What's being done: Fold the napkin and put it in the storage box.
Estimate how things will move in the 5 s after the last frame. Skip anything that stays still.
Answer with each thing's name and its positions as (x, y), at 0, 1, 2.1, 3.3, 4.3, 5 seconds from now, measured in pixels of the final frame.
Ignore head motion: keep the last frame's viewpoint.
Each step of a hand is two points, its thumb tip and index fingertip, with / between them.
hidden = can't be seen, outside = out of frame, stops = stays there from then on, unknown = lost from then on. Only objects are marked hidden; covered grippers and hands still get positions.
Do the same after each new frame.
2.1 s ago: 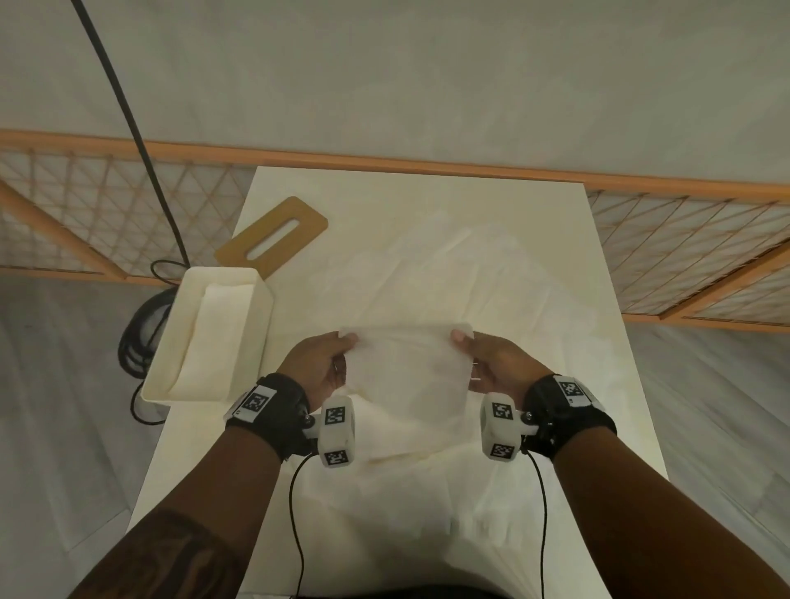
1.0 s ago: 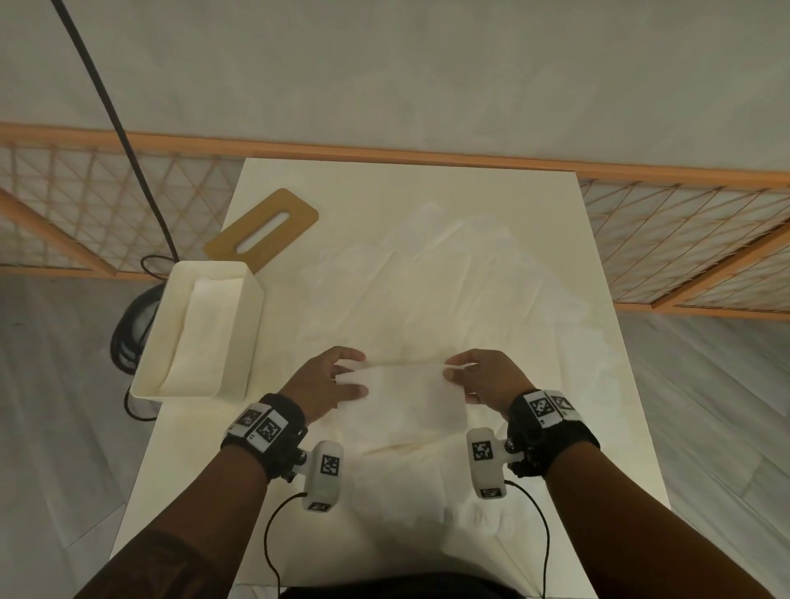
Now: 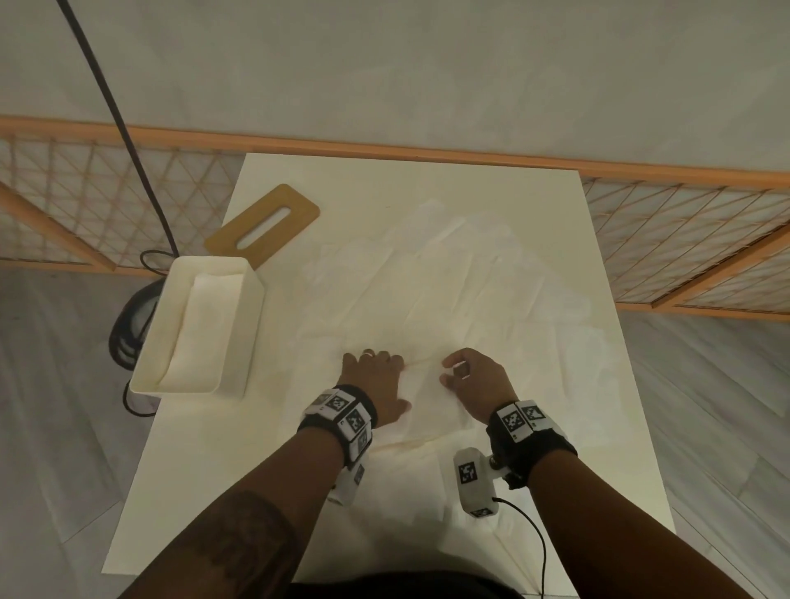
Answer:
white paper napkin stack: (417, 405) (396, 399) (408, 398) (429, 372) (425, 398) (425, 404)
left hand: (410, 401)/(398, 364) (378, 378)/(376, 355) (383, 397)/(383, 366) (414, 404)/(400, 383) (387, 376)/(393, 373) (394, 353)/(409, 331)
right hand: (446, 377)/(448, 368) (445, 403)/(454, 392) (431, 404)/(436, 398) (427, 407)/(436, 390) (437, 407)/(434, 401) (439, 415)/(437, 401)

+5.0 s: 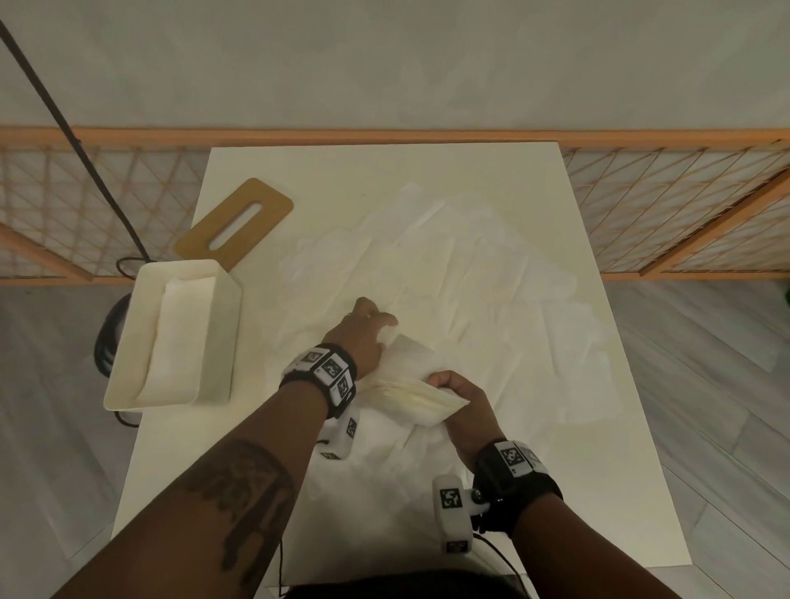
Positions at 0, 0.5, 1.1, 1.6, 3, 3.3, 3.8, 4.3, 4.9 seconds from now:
white paper napkin stack: (413, 395) (415, 399) (417, 395) (420, 366) (393, 370) (394, 374) (396, 387) (391, 381) (399, 381)
left hand: (379, 345)/(393, 321) (376, 336)/(386, 331) (378, 335)/(385, 335) (374, 349)/(388, 342) (387, 376)/(371, 358) (380, 383)/(386, 379) (395, 380)/(380, 349) (390, 367)/(369, 348) (408, 398)/(403, 367)
right hand: (429, 406)/(425, 392) (431, 404)/(427, 391) (431, 398)/(427, 388) (419, 395)/(426, 364) (399, 364)/(417, 351) (395, 376)/(418, 359) (401, 374)/(399, 371) (396, 379)/(408, 365) (403, 372)/(397, 373)

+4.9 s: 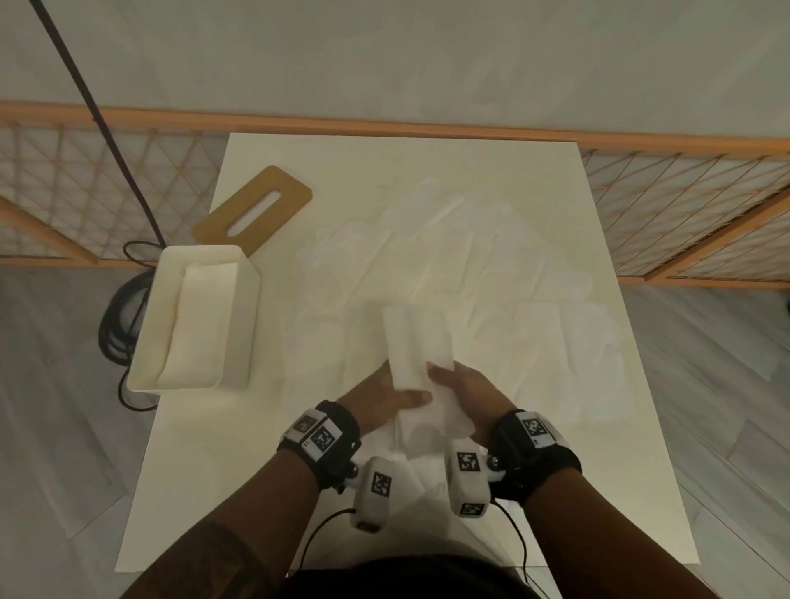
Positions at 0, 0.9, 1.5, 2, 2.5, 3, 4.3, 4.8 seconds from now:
white paper napkin stack: (420, 373) (327, 347) (180, 280) (201, 312) (203, 309) (220, 316) stops
white paper napkin: hidden hidden hidden hidden hidden hidden (377, 364) (444, 365)
left hand: (431, 390)/(423, 360) (323, 354)/(290, 304) (159, 318)/(159, 287) (216, 356)/(197, 284) (189, 329)/(186, 302) (207, 378)/(208, 281) (381, 394)/(361, 364) (379, 366)/(373, 361)
right hand: (425, 364)/(416, 365) (348, 340)/(369, 298) (205, 299)/(184, 287) (204, 336)/(213, 304) (204, 315)/(212, 287) (243, 364)/(223, 272) (422, 337)/(429, 331) (491, 355)/(515, 363)

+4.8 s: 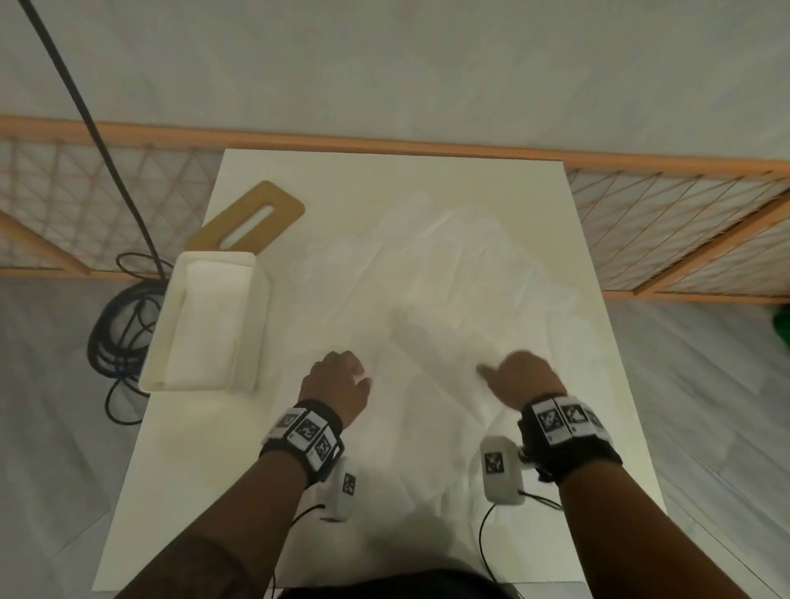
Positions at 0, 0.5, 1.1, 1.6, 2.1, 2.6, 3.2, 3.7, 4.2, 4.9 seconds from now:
white paper napkin: (426, 377) (454, 387) (439, 387) (443, 406) (396, 452) (396, 452) hidden hidden hidden hidden
white paper napkin: hidden hidden hidden hidden hidden (375, 392) (375, 341) (406, 333) (425, 387) (450, 396)
left hand: (367, 378)/(361, 373) (396, 348)/(393, 354) (371, 362)/(375, 353) (358, 385)/(378, 386) (338, 382)/(333, 361) (349, 421)/(339, 401) (327, 344)/(310, 340) (341, 315)/(360, 335) (362, 372)/(381, 366) (397, 398)/(397, 390)
right hand: (478, 368)/(501, 376) (479, 400)/(489, 406) (474, 379)/(470, 367) (496, 394)/(477, 388) (483, 371)/(479, 362) (374, 396)/(368, 374) (419, 317)/(418, 316) (446, 341)/(441, 327) (486, 362)/(469, 362) (475, 352)/(480, 353)

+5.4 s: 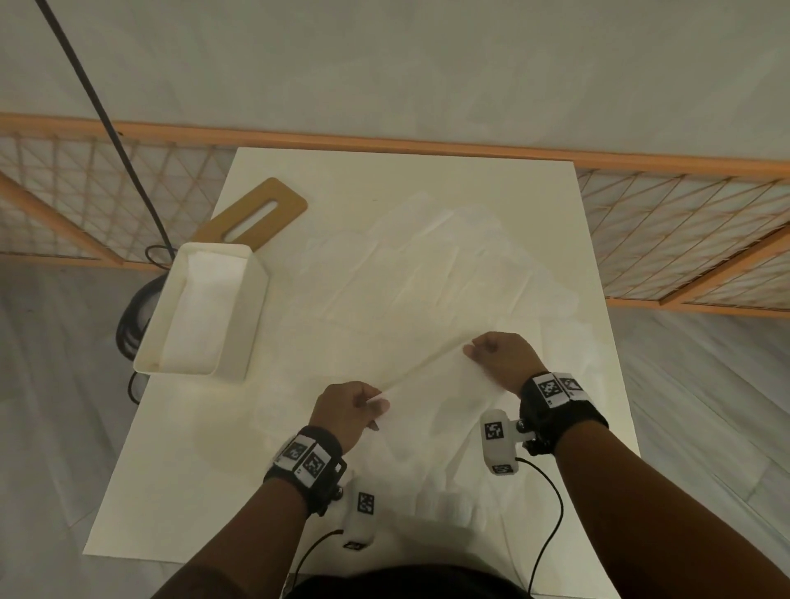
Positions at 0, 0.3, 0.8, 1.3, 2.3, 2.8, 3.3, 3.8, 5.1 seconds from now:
white paper napkin: (432, 395) (426, 397) (415, 385) (396, 415) (373, 423) (384, 417) (394, 432) stops
white paper napkin: hidden hidden hidden hidden (383, 339) (359, 300) (409, 322) (413, 339) (413, 320)
left hand: (385, 401)/(380, 399) (400, 419)/(385, 386) (374, 374)/(365, 368) (348, 384)/(347, 388) (360, 404)/(354, 390) (355, 404)/(348, 392) (366, 321)/(367, 307) (385, 373)/(372, 340) (383, 310)/(385, 309)
right hand: (467, 346)/(471, 351) (453, 364)/(453, 339) (462, 359)/(466, 351) (444, 402)/(443, 394) (374, 353)/(380, 327) (424, 293)/(428, 289) (447, 323)/(449, 311) (457, 314)/(468, 323) (466, 330)/(459, 298)

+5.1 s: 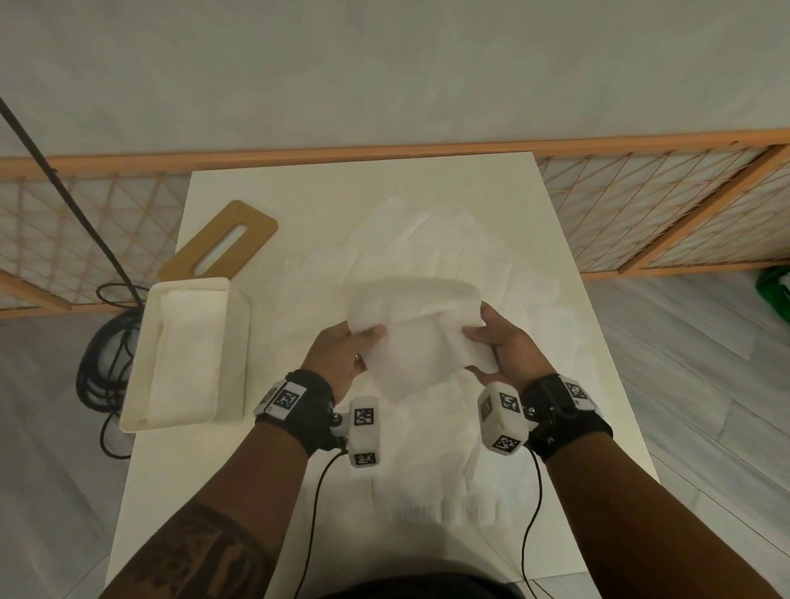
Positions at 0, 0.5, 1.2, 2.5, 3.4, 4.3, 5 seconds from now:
white paper napkin: (416, 333) (404, 362) (405, 410) (401, 429) (402, 437) (402, 437) hidden
white paper napkin: hidden hidden hidden (381, 347) (386, 341) (404, 346) (408, 403)
left hand: (380, 326)/(380, 323) (350, 348)/(367, 337) (359, 396)/(352, 381) (358, 409)/(363, 401) (339, 307)/(347, 324) (342, 344)/(351, 332) (358, 399)/(362, 392)
right hand: (467, 334)/(454, 303) (457, 339)/(448, 328) (460, 395)/(451, 381) (402, 344)/(416, 338) (438, 308)/(423, 297) (459, 332)/(448, 320) (460, 387)/(454, 376)

